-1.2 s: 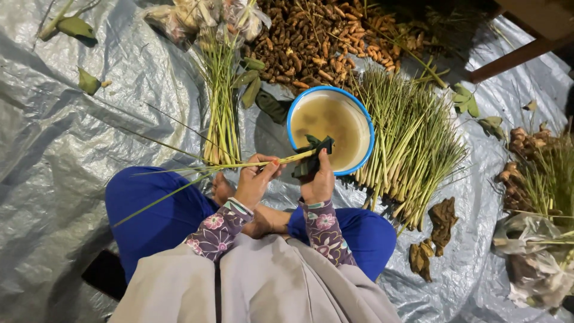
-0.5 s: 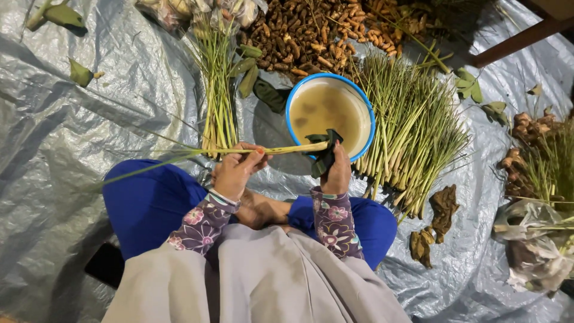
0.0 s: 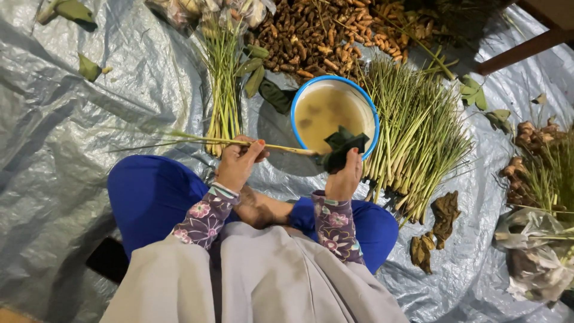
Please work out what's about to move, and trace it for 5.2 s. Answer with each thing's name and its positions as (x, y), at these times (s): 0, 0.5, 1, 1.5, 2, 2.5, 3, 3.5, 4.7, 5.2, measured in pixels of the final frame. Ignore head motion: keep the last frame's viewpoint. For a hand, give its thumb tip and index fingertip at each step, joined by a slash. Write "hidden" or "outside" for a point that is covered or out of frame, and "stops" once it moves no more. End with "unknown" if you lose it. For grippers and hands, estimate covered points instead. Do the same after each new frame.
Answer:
lemongrass stalk: (231, 142) (244, 105) (240, 97) (245, 98) (264, 99) (284, 114) (316, 128) (318, 161) (312, 167) (302, 174)
dark green cloth: (342, 149) (286, 162) (284, 176) (283, 185) (287, 180) (307, 167) (301, 163) (325, 149) (348, 140) (361, 139)
left hand: (264, 141)/(260, 147) (278, 144)/(271, 151) (269, 129)/(265, 137) (265, 127)/(262, 134) (283, 158)/(281, 148) (282, 164)/(284, 161) (293, 184)/(292, 180) (292, 200)/(294, 196) (256, 211)/(263, 210) (237, 213)/(240, 217)
right hand: (355, 151)/(350, 148) (286, 163)/(284, 168) (281, 169)/(283, 181) (282, 187)/(280, 176) (292, 174)/(290, 178) (317, 160)/(305, 158) (304, 157)/(302, 160) (328, 144)/(327, 142) (357, 135)/(351, 131) (372, 134)/(366, 129)

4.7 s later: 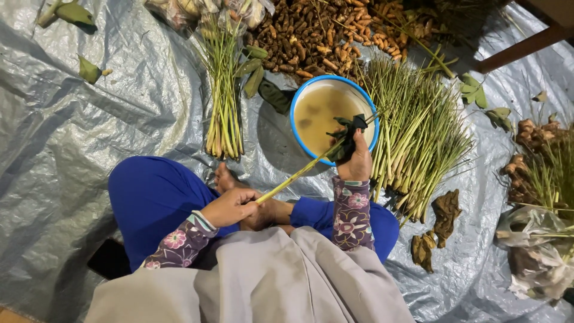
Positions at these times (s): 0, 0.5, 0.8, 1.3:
lemongrass stalk: (312, 163) (303, 170) (299, 169) (230, 137)
dark green cloth: (348, 136) (361, 135) (368, 136) (394, 158)
left hand: (256, 208)/(263, 207) (237, 210)/(240, 214) (231, 208)/(235, 211) (218, 167)/(222, 162)
right hand: (357, 131)/(351, 127) (373, 130)/(366, 125) (381, 129)/(374, 126) (415, 151)/(407, 145)

